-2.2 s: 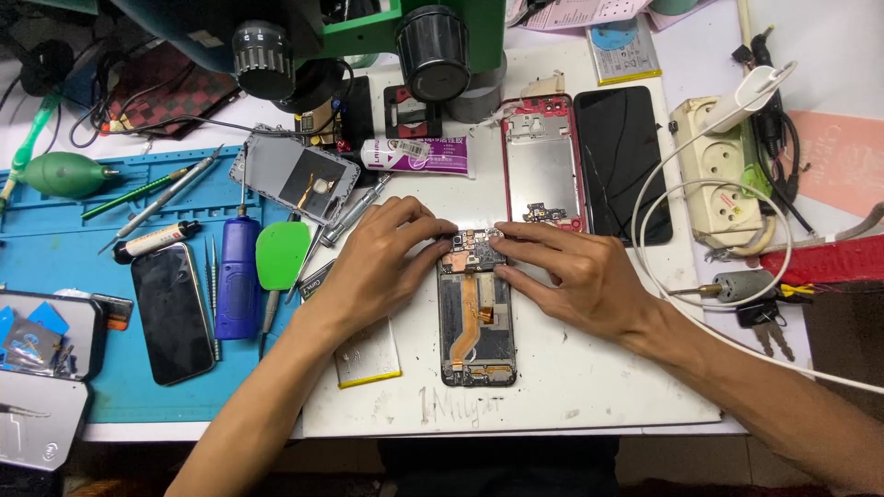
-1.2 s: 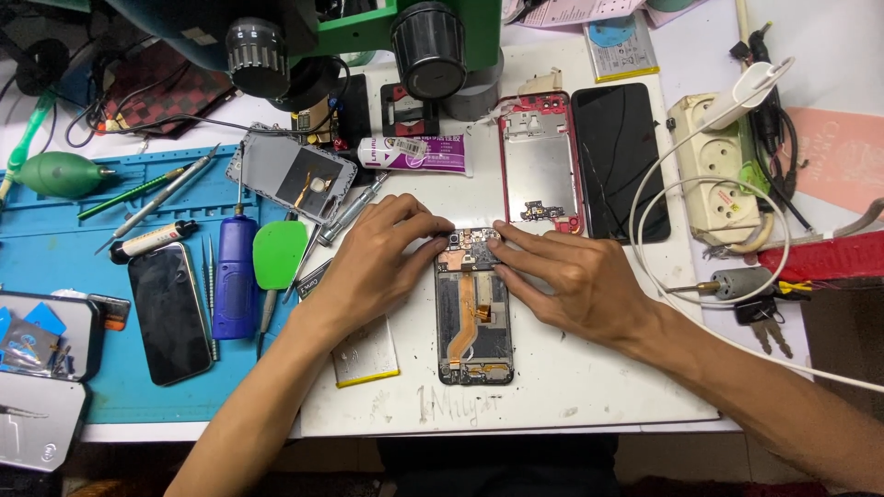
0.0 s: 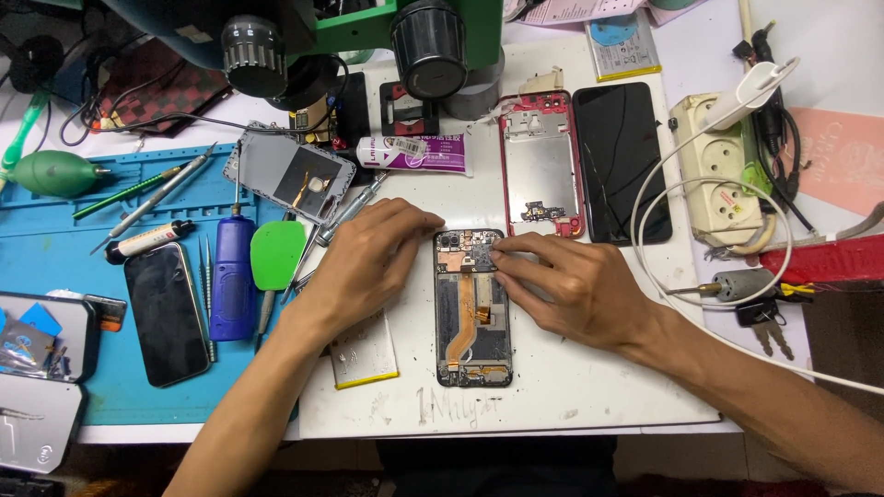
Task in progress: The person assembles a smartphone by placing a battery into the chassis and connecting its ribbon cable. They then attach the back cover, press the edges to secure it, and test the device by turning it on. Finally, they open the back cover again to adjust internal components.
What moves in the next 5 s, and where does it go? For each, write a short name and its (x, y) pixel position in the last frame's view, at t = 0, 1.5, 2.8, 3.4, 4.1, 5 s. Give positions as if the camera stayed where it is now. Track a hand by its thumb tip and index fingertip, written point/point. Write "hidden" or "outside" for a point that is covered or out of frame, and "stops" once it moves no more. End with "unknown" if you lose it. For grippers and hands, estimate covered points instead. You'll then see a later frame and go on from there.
white phone battery with yellow edges: (363, 353) (363, 353) (363, 353) (379, 344) (459, 252) (475, 324)
left hand: (419, 234)/(443, 227) (452, 287)/(459, 284) (426, 267)/(437, 263) (394, 370)/(376, 301) (416, 257)/(432, 243) (453, 303)/(470, 271)
right hand: (503, 273)/(498, 271) (492, 318)/(492, 280) (498, 292)/(495, 281) (493, 287)/(505, 271) (503, 285)/(493, 273) (512, 276)/(495, 279)

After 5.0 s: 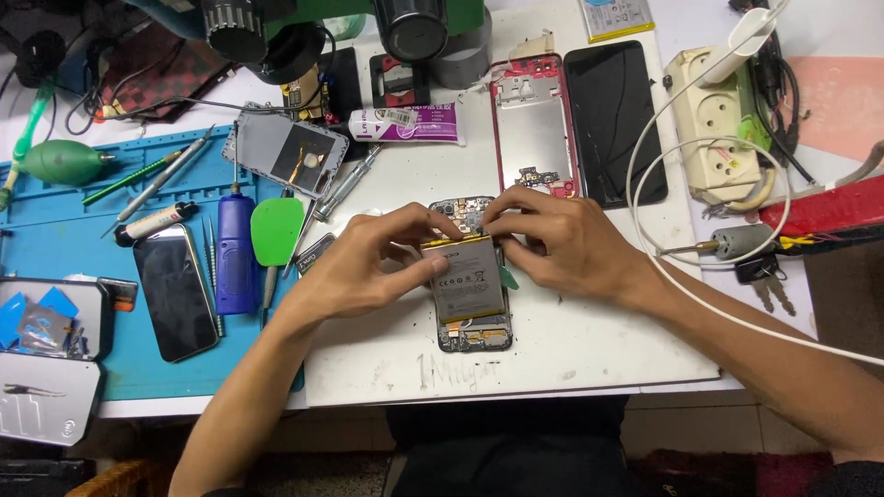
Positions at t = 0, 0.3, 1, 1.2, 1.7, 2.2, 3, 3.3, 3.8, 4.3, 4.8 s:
white phone battery with yellow edges: (464, 279) (466, 285) (417, 265) (440, 279) (428, 283) (431, 267) (427, 242) (418, 244) stops
left hand: (445, 263)/(461, 231) (454, 273)/(471, 242) (416, 238)/(430, 219) (442, 262)/(453, 243) (431, 254)/(437, 240) (426, 243)/(427, 227) (421, 221)/(418, 206) stops
right hand: (505, 238)/(488, 242) (503, 236)/(485, 242) (487, 264)/(481, 243) (491, 258)/(481, 241) (488, 252)/(480, 242) (488, 248)/(482, 240) (484, 321)/(495, 317) (473, 323)/(477, 325) (481, 318)/(487, 320) (486, 329)/(486, 329) (493, 324)/(486, 323)

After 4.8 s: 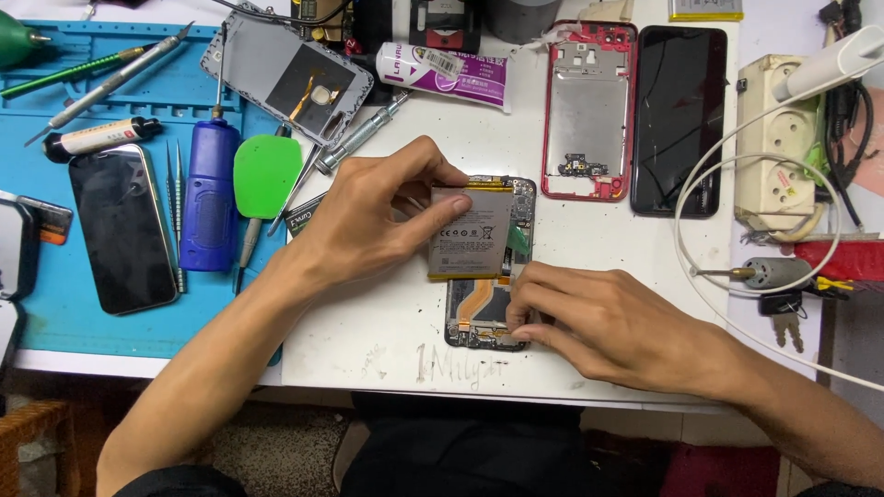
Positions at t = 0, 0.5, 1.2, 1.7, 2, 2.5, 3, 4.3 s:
white phone battery with yellow edges: (470, 233) (471, 235) (487, 240) (474, 212) (501, 257) (512, 276) (508, 272) (504, 275)
left hand: (461, 207)/(460, 185) (465, 209)/(455, 193) (475, 213)/(481, 189) (453, 183)/(446, 161) (486, 232)/(474, 209) (502, 260)/(488, 238) (493, 264)/(489, 225) (495, 263)/(485, 241)
right hand: (521, 328)/(513, 325) (506, 322)/(503, 320) (581, 230)/(582, 232) (533, 276)/(529, 241) (535, 270)/(529, 234) (537, 257)/(523, 221) (549, 234)/(531, 217) (540, 246)/(541, 225)

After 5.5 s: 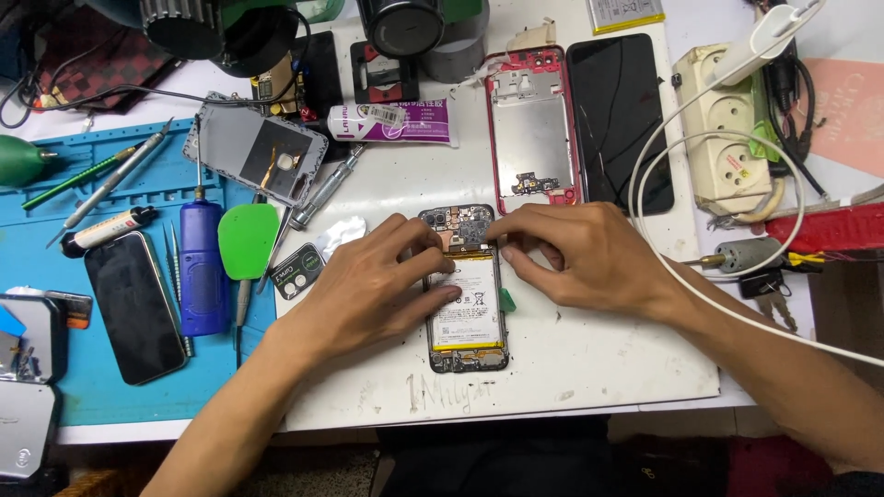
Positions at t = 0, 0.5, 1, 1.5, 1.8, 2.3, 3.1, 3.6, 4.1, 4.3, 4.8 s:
small black circuit board: (535, 184) (535, 184) (535, 184) (536, 187) (535, 189) (474, 351) (475, 336) (470, 320) (472, 323) (471, 322) (476, 331)
left hand: (457, 291)/(442, 270) (446, 251)/(453, 212) (453, 247)/(452, 213) (428, 231)/(444, 206) (446, 244)/(453, 223) (457, 362)/(450, 348) (467, 364)/(477, 316) (460, 358)/(474, 297) (457, 338)/(463, 316) stops
right hand: (507, 253)/(487, 236) (508, 263)/(487, 247) (542, 215)/(554, 207) (549, 202)/(536, 183) (549, 196)/(538, 188) (482, 371)/(486, 365) (491, 353)/(497, 353) (492, 315)/(477, 308) (481, 330)/(471, 327) (482, 331)/(472, 328) (480, 331)/(469, 344)

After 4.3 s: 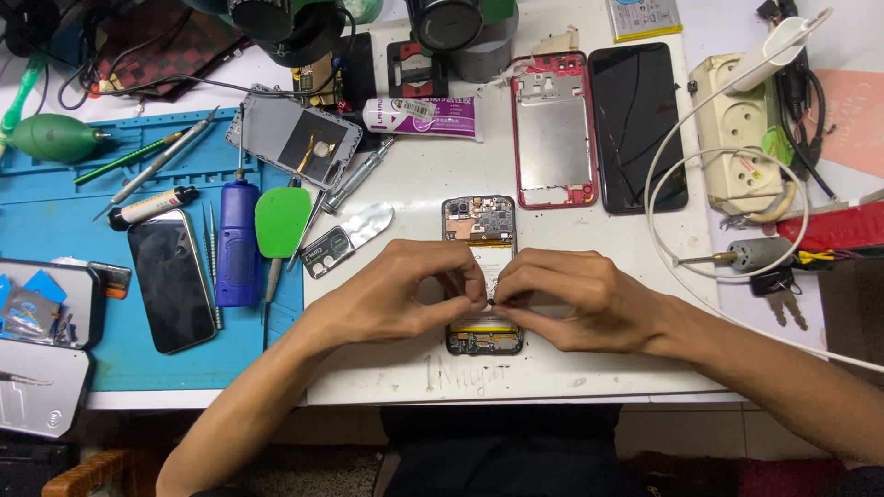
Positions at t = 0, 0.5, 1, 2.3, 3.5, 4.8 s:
small black circuit board: (490, 302) (494, 310) (491, 322) (480, 345) (471, 347) (472, 347)
left hand: (479, 308)/(482, 299) (484, 308)/(487, 298) (494, 345)/(500, 290) (453, 349)/(465, 354) (457, 361)/(455, 352) (458, 357)/(454, 352)
right hand: (501, 309)/(493, 304) (501, 306)/(491, 315) (517, 325)/(499, 323) (500, 349)/(507, 349) (487, 360)/(503, 351) (490, 357)/(502, 341)

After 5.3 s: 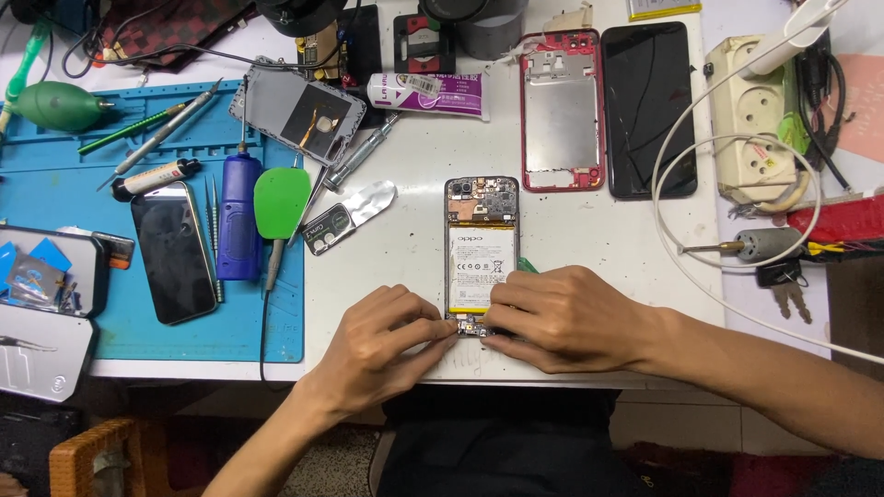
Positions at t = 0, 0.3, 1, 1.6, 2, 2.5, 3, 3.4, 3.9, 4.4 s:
left hand: (455, 335)/(451, 330) (454, 336)/(450, 328) (458, 337)/(462, 325) (455, 334)/(459, 320) (457, 334)/(459, 319) (458, 334)/(457, 319) (462, 333)/(459, 319) (464, 334)/(458, 320) (468, 345)/(472, 328) (470, 349)/(476, 323)
right hand: (487, 341)/(498, 323) (488, 342)/(492, 325) (492, 335)/(493, 327) (483, 339)/(500, 325) (484, 338)/(496, 329) (488, 331)/(493, 328) (493, 336)/(494, 326) (520, 333)/(500, 326) (516, 334)/(501, 329) (512, 332)/(498, 328)

